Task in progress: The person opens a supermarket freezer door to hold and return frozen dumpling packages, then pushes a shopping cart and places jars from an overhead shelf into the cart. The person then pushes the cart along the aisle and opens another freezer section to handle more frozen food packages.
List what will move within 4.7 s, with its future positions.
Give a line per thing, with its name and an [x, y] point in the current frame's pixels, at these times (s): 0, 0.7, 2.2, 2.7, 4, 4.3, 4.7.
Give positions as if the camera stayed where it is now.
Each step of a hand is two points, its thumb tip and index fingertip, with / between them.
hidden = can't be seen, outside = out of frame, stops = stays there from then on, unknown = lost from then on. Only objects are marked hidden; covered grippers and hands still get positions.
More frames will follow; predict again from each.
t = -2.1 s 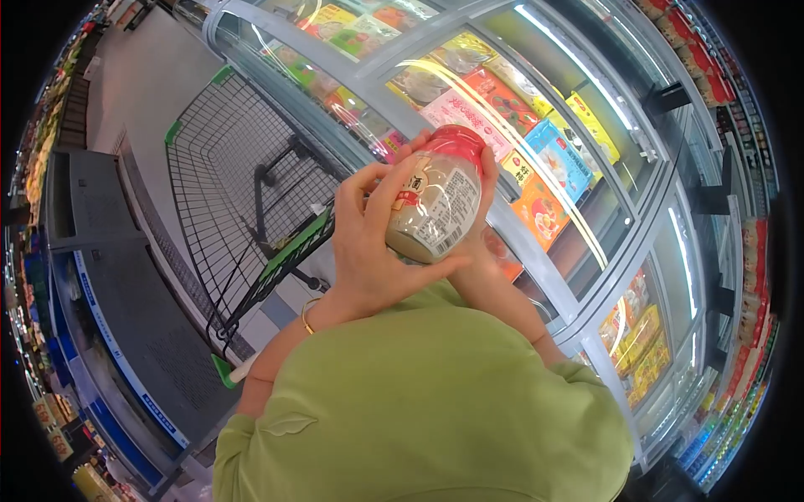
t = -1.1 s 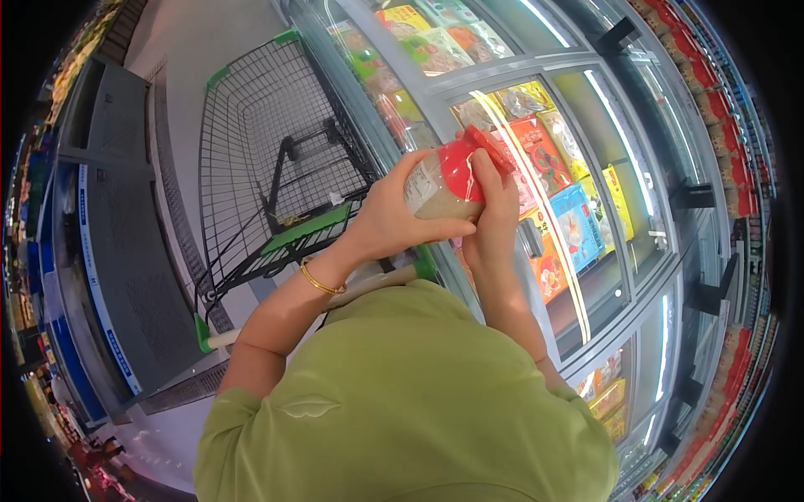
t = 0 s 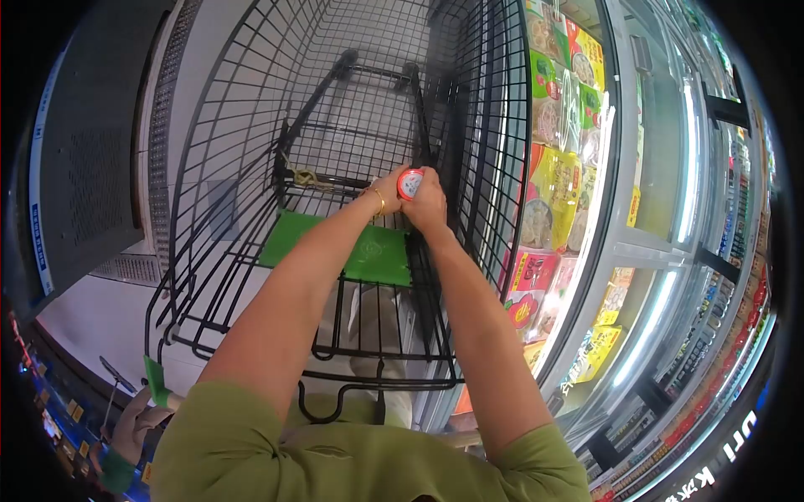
red-lidded rice wine jar: hidden hidden [671, 444] [660, 477] outside outside outside
left hand: [409, 209]/[409, 165] [410, 220]/[404, 175] [654, 444]/[673, 437] [647, 466]/[667, 466] outside/[588, 482] outside/[590, 501] outside
right hand: [402, 198]/[426, 172] [417, 209]/[432, 184] [671, 452]/[668, 453] [664, 474]/[662, 479] outside/[595, 478] outside/[589, 491] outside/[578, 485]

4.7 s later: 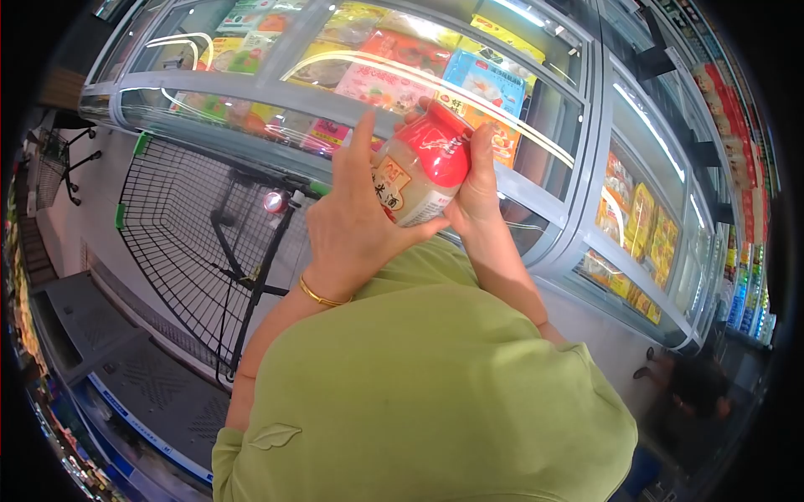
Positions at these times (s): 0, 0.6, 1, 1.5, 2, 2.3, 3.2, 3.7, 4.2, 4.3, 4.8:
red-lidded rice wine jar: [421, 167] [398, 174] [377, 172] [374, 196] [379, 197] [356, 183] [188, 232] [250, 242] stops
left hand: [442, 224]/[368, 116] [421, 235]/[351, 136] [410, 234]/[355, 144] [399, 232]/[346, 149] [383, 251]/[395, 176] [310, 200]/[388, 165] [211, 239]/[190, 213] [240, 243]/[248, 237] [253, 236]/[263, 243] [248, 234]/[256, 247] [223, 156]/[221, 158]
right hand: [497, 124]/[420, 106] [458, 116]/[398, 125] [453, 115]/[387, 125] [487, 182]/[361, 129] [473, 155]/[395, 117] [436, 142]/[399, 103] [197, 240]/[177, 221] [255, 245]/[238, 236] [257, 244]/[239, 232] [259, 242]/[245, 232] [229, 207]/[222, 196]

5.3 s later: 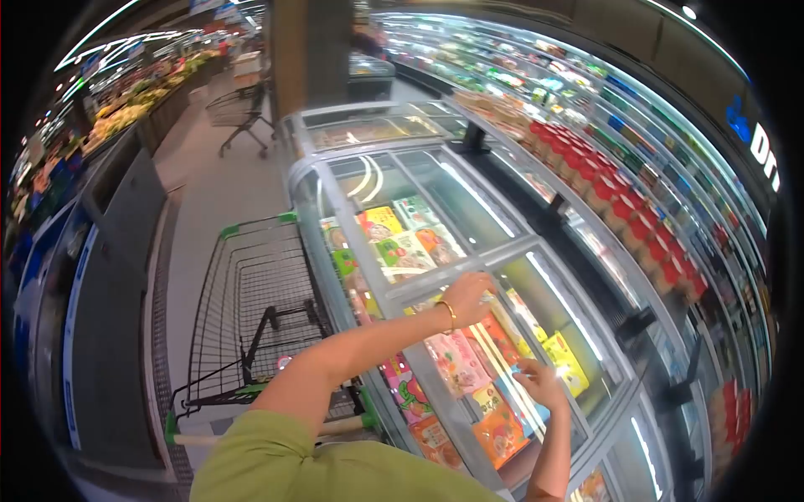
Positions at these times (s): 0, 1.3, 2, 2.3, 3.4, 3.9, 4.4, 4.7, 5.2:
red-lidded rice wine jar: hidden [672, 277] [520, 377] [432, 378] [278, 363] [268, 357] [261, 358] stops
left hand: [489, 307]/[493, 293] [661, 292]/[667, 264] [525, 375]/[520, 356] [414, 351]/[433, 359] [294, 401]/[258, 344] [282, 391]/[257, 340] [277, 389]/[256, 345] [275, 395]/[256, 345] [266, 397]/[255, 339]
right hand: [515, 375]/[521, 363] [664, 275]/[682, 276] [545, 372]/[534, 362] [460, 370]/[457, 359] [298, 340]/[274, 341] [291, 346]/[275, 340] [261, 356]/[274, 340] [256, 359]/[271, 338] [248, 364]/[264, 339]

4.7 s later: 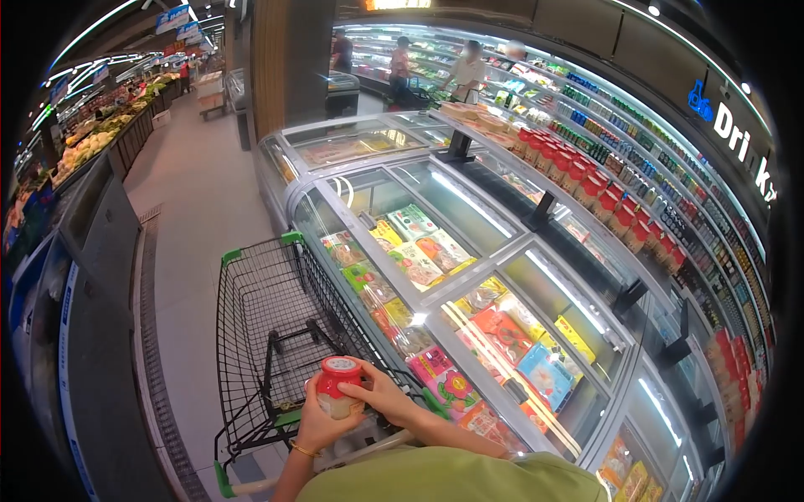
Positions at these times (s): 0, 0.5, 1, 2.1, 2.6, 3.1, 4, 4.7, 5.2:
red-lidded rice wine jar: [343, 376] [343, 376] [343, 376] [343, 376] [343, 376] [332, 378] [339, 361] stops
red-lidded rice wine jar: [338, 387] [340, 391] [319, 394] [286, 386] [289, 391] [285, 379] stops
black wire shopping cart with green trim: [286, 339] [286, 339] [286, 339] [286, 339] [286, 339] [289, 354] [301, 358] [292, 347] [284, 333]
left hand: [364, 418]/[326, 373] [355, 423]/[325, 367] [323, 425]/[309, 367] [229, 379]/[227, 379] [232, 379]/[230, 380] [239, 387]/[219, 382] [338, 432]/[332, 444] [354, 436]/[334, 442] [362, 436]/[344, 425]
right hand: [344, 387]/[343, 362] [336, 394]/[337, 365] [317, 400]/[322, 368] [285, 392]/[284, 375] [294, 401]/[283, 383] [318, 388]/[311, 380] [388, 419]/[408, 417] [387, 399]/[398, 405] [383, 384]/[392, 391]

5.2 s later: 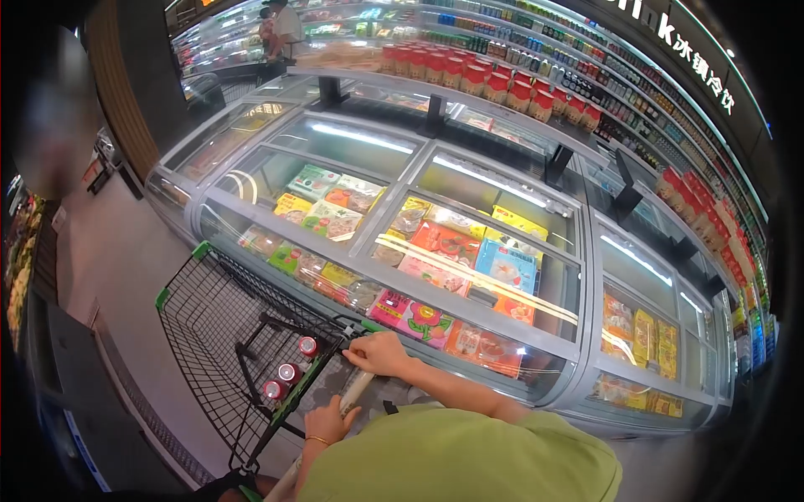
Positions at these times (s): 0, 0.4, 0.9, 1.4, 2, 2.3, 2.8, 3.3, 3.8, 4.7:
red-lidded rice wine jar: [540, 107] [540, 107] [540, 107] [540, 107] [555, 107] [561, 143] [414, 260] [318, 331] [295, 349] [286, 376]
black wire shopping cart with green trim: [245, 351] [245, 347] [241, 330] [243, 355] stops
left hand: [362, 411]/[340, 408] [361, 408]/[342, 403] [414, 333]/[403, 315] [541, 146]/[539, 117] [550, 134]/[540, 105] [559, 168]/[548, 127] [390, 254]/[405, 253] [283, 332]/[311, 321] [265, 354]/[286, 341] [260, 385]/[274, 358]
right hand: [349, 353]/[361, 355] [348, 344]/[358, 346] [488, 194]/[491, 196] [550, 105]/[568, 104] [550, 110]/[556, 104] [565, 147]/[562, 141] [449, 232]/[422, 238] [337, 291]/[316, 306] [302, 315]/[289, 324] [296, 404]/[260, 350]

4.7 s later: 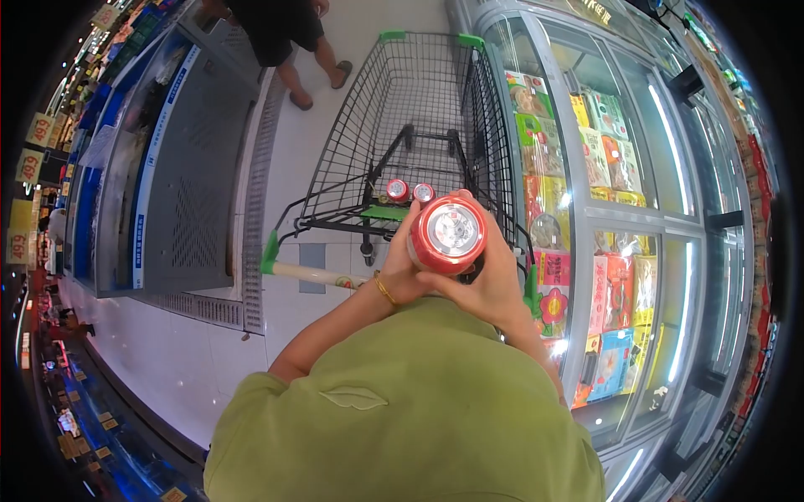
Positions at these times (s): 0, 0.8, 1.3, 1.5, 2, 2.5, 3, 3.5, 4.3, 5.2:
red-lidded rice wine jar: [448, 236] [431, 231] [420, 228] [418, 229] [401, 229] [391, 235] [355, 158] [367, 123] [366, 159] [339, 164]
black wire shopping cart with green trim: [417, 151] [417, 151] [417, 151] [417, 151] [417, 151] [417, 151] [417, 151] [417, 151] [404, 144] [401, 128]
left hand: [409, 203]/[455, 204] [387, 226]/[405, 197] [404, 244]/[393, 199] [399, 238]/[393, 202] [369, 205]/[404, 205] [373, 210]/[407, 219] [338, 138]/[374, 158] [366, 127]/[371, 132] [340, 149]/[334, 130] [322, 186]/[315, 154]
right hand: [426, 275]/[467, 196] [432, 255]/[469, 190] [450, 221]/[457, 195] [448, 223]/[457, 198] [410, 257]/[443, 195] [401, 255]/[426, 193] [364, 155]/[387, 132] [370, 132]/[390, 115] [373, 180]/[373, 159] [450, 240]/[463, 225]

